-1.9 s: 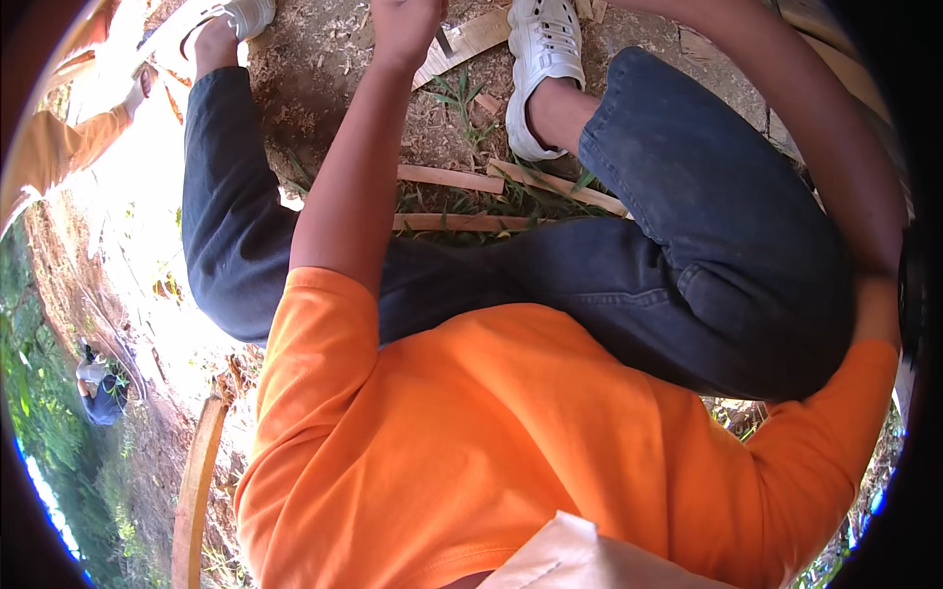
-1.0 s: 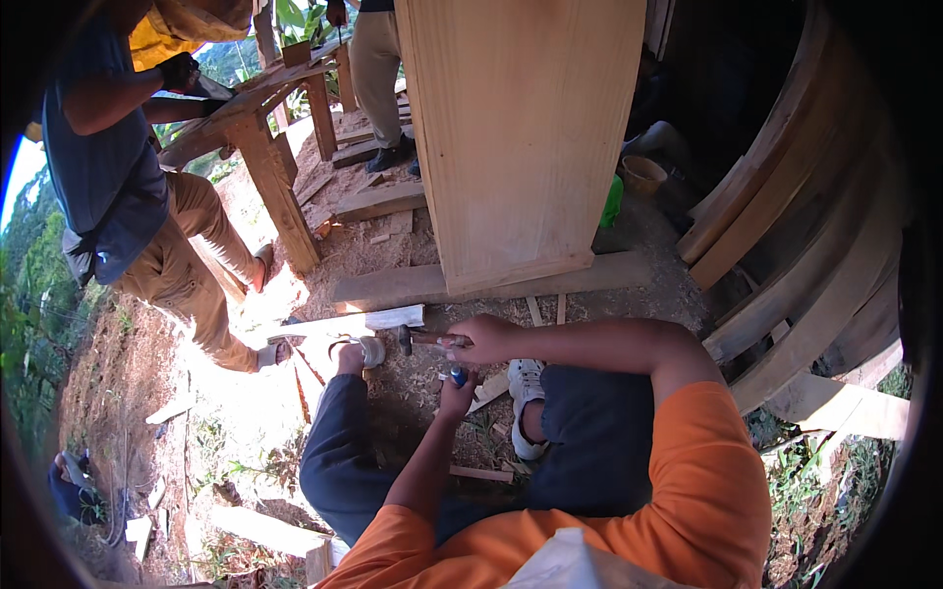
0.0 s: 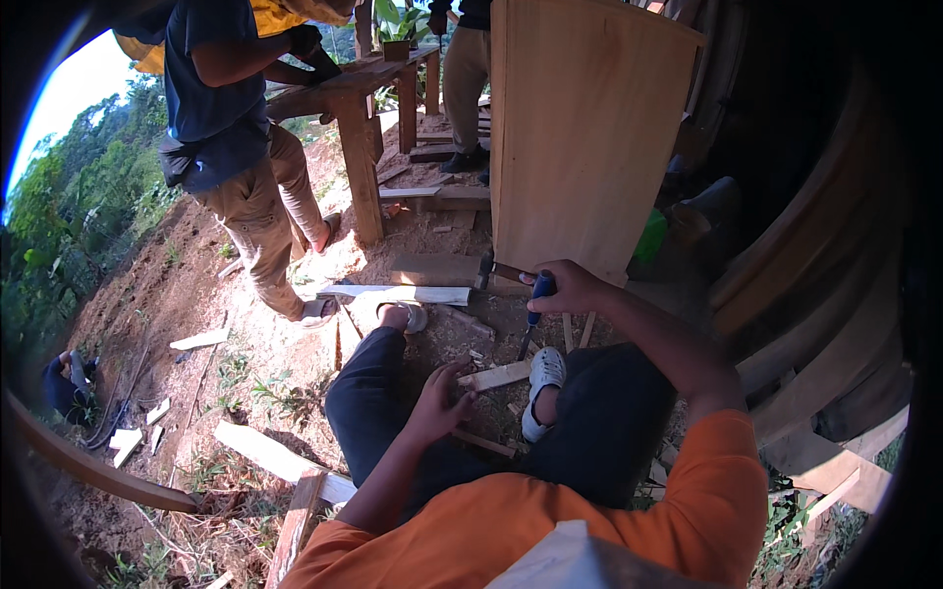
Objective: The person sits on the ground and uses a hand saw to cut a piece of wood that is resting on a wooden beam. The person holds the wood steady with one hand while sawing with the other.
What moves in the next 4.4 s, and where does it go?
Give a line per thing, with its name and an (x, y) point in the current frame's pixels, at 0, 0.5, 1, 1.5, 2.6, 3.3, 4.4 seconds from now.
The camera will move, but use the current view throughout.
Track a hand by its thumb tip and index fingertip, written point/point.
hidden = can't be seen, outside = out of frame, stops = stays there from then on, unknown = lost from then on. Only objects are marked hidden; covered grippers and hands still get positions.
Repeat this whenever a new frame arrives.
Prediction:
short flat piece of light wood: (495, 377) (495, 377) (495, 377) (495, 377) (495, 377) (481, 369) (484, 62)
hammer with wooden handle: (505, 271) (535, 241) (540, 243) (444, 290) (482, 261) (493, 253) (766, 6)
chisel with dark blue handle: (536, 306) (549, 292) (561, 288) (470, 305) (497, 289) (484, 284) (719, 2)
left hand: (473, 397)/(462, 366) (384, 527)/(348, 486) (423, 408)/(411, 377) (435, 314)/(422, 301) (349, 337)/(341, 346) (464, 405)/(466, 389) (461, 161)/(428, 186)
right hand: (532, 307)/(536, 293) (551, 279)/(554, 269) (554, 287)/(563, 281) (472, 327)/(475, 313) (491, 279)/(499, 281) (507, 275)/(511, 270) (761, 5)/(752, 17)

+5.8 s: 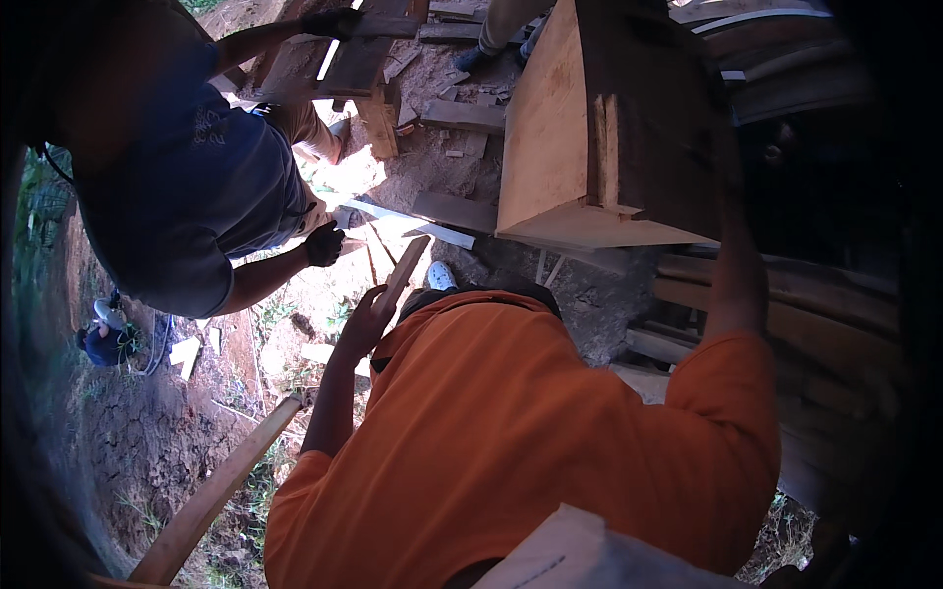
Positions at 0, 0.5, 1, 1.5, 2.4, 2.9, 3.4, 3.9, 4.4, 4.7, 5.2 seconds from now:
short flat piece of light wood: (402, 274) (358, 239) (425, 21) outside outside outside outside outside outside stops
hammer with wooden handle: hidden (698, 155) (695, 177) (703, 203) (727, 189) hidden hidden hidden hidden hidden hidden
chisel with dark blue handle: hidden hidden (686, 191) (694, 216) (698, 202) (691, 228) hidden hidden hidden hidden hidden
left hand: (391, 307)/(383, 291) (364, 295)/(342, 273) (372, 131)/(360, 115) (421, 16)/(419, 21) outside outside outside outside outside outside outside
right hand: (710, 132)/(706, 131) (706, 164)/(711, 166) (714, 197)/(714, 205) (725, 221)/(723, 230) (728, 199)/(734, 213) (726, 211)/(734, 225) (714, 189)/(725, 207) (710, 57)/(730, 78) unknown

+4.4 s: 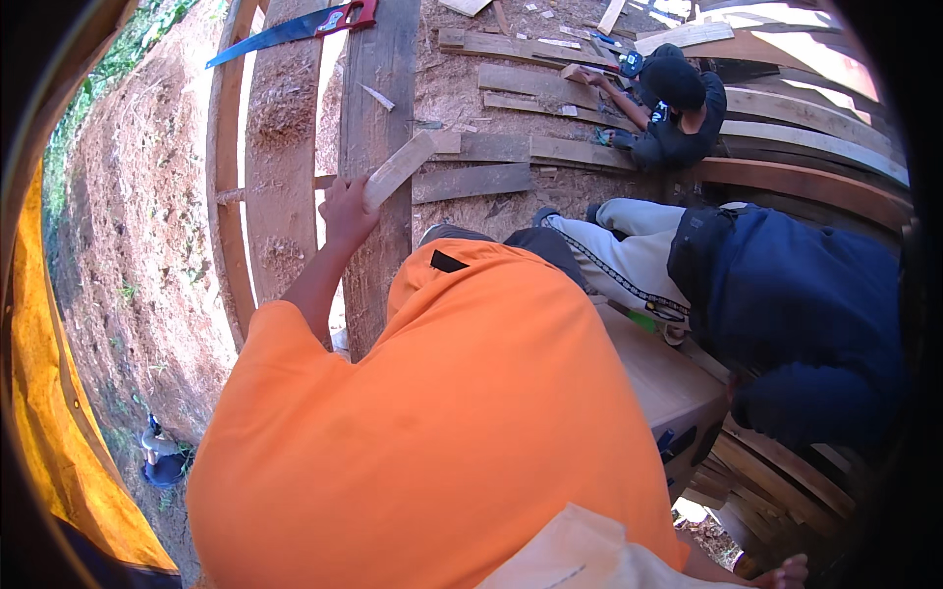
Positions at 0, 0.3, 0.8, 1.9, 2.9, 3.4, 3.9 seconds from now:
short flat piece of light wood: (398, 169) (399, 169) (397, 201) (363, 242) (331, 248) (327, 257) (325, 256)
hand saw with red handle: (299, 28) (299, 28) (299, 28) (299, 28) (287, 36) (319, 16) (220, 122)
left hand: (373, 209)/(364, 178) (381, 214)/(357, 182) (377, 241)/(362, 223) (391, 208)/(371, 256) (366, 251)/(340, 269) (358, 250)/(339, 273) (350, 241)/(352, 270)
right hand: outside/(775, 569) (809, 257)/(776, 196) (555, 9)/(547, 21) (422, 25)/(422, 26) (353, 27)/(352, 11) (347, 9)/(348, 5) (226, 36)/(235, 30)

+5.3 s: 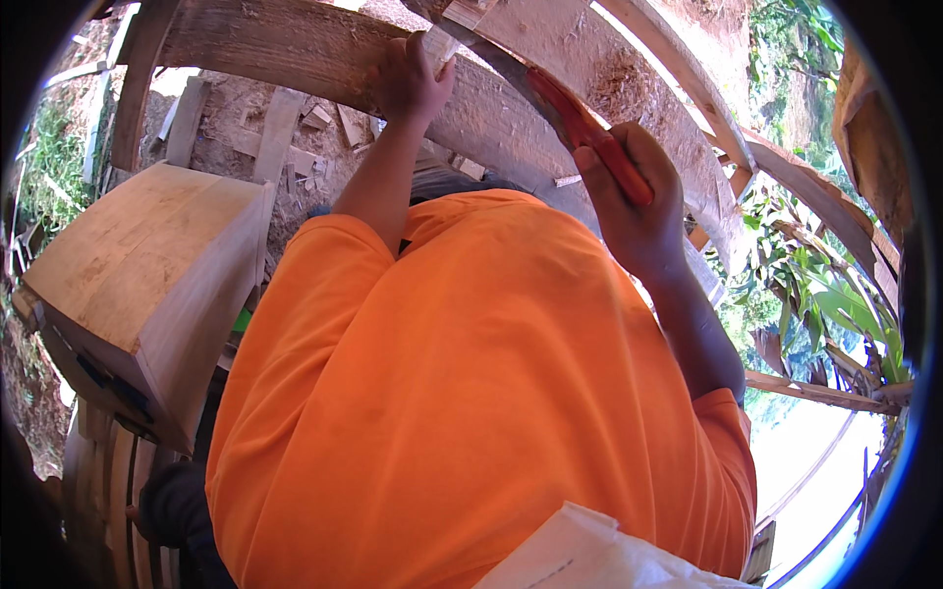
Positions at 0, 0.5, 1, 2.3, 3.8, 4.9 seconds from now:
hand saw with red handle: (538, 88) (541, 85) (544, 83) (530, 91) (554, 81) (491, 36)
right hand: (579, 156)/(598, 159) (577, 150)/(601, 156) (581, 151)/(603, 158) (564, 161)/(591, 169) (602, 141)/(626, 163) (479, 44)/(522, 61)

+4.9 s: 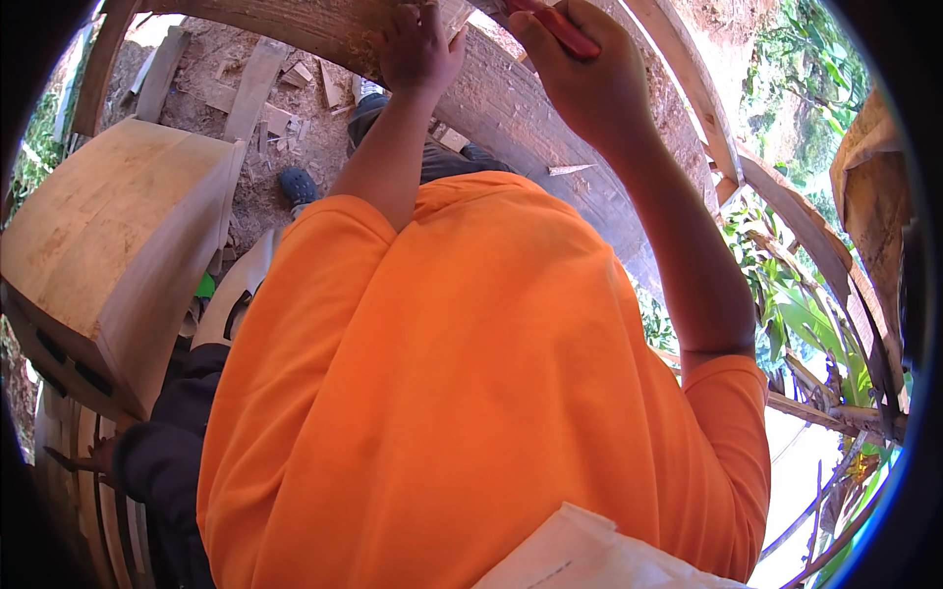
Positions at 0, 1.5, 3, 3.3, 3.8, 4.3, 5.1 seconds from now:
hand saw with red handle: (542, 18) (538, 31) (526, 32) (503, 35) (535, 83) (508, 28) (541, 80)
right hand: (517, 21)/(560, 49) (496, 14)/(540, 47) (484, 12)/(525, 42) (496, 48)/(527, 72) (543, 130)/(562, 145) (521, 72)/(543, 84) (554, 135)/(575, 149)

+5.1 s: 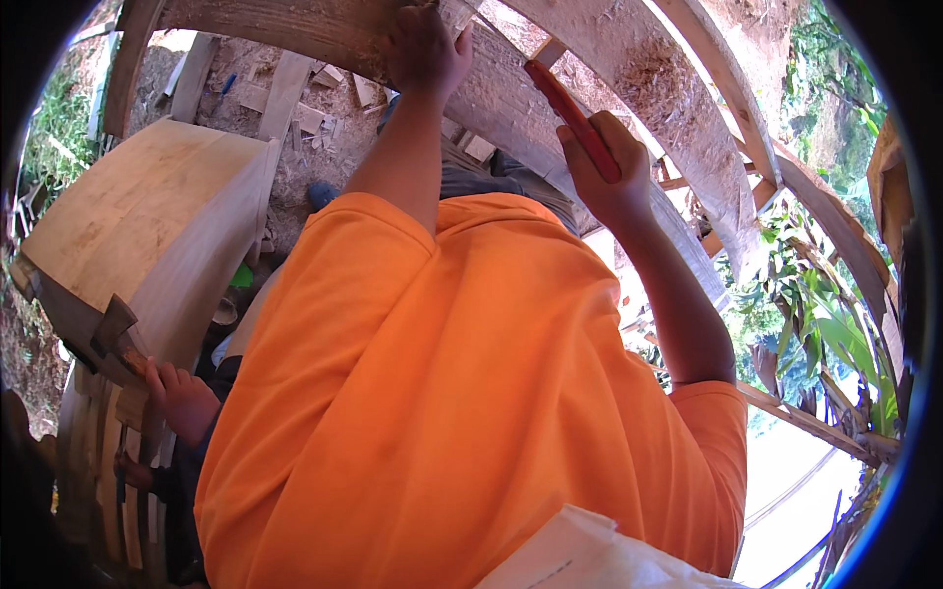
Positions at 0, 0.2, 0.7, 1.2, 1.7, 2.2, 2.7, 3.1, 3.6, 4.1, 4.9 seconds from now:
hand saw with red handle: (539, 75) (573, 101) (544, 53) (549, 60) (557, 54) (579, 51) (476, 0) (475, 5) (587, 103) (523, 35) (496, 15)
left hand: (460, 36)/(427, 4) (464, 29)/(426, 7) (470, 31)/(432, 15) (468, 33)/(431, 7) (472, 36)/(433, 9) (476, 32)/(437, 19) (475, 34)/(436, 20) (476, 36)/(437, 12) (471, 35)/(430, 6) (479, 32)/(440, 19) (477, 32)/(436, 17)
right hand: (556, 133)/(581, 147) (588, 164)/(611, 177) (579, 119)/(609, 134) (581, 136)/(612, 154) (605, 123)/(636, 144) (628, 120)/(648, 142) (481, 30)/(515, 42) (476, 29)/(501, 36) (610, 167)/(627, 184) (550, 94)/(578, 109) (508, 56)/(550, 72)

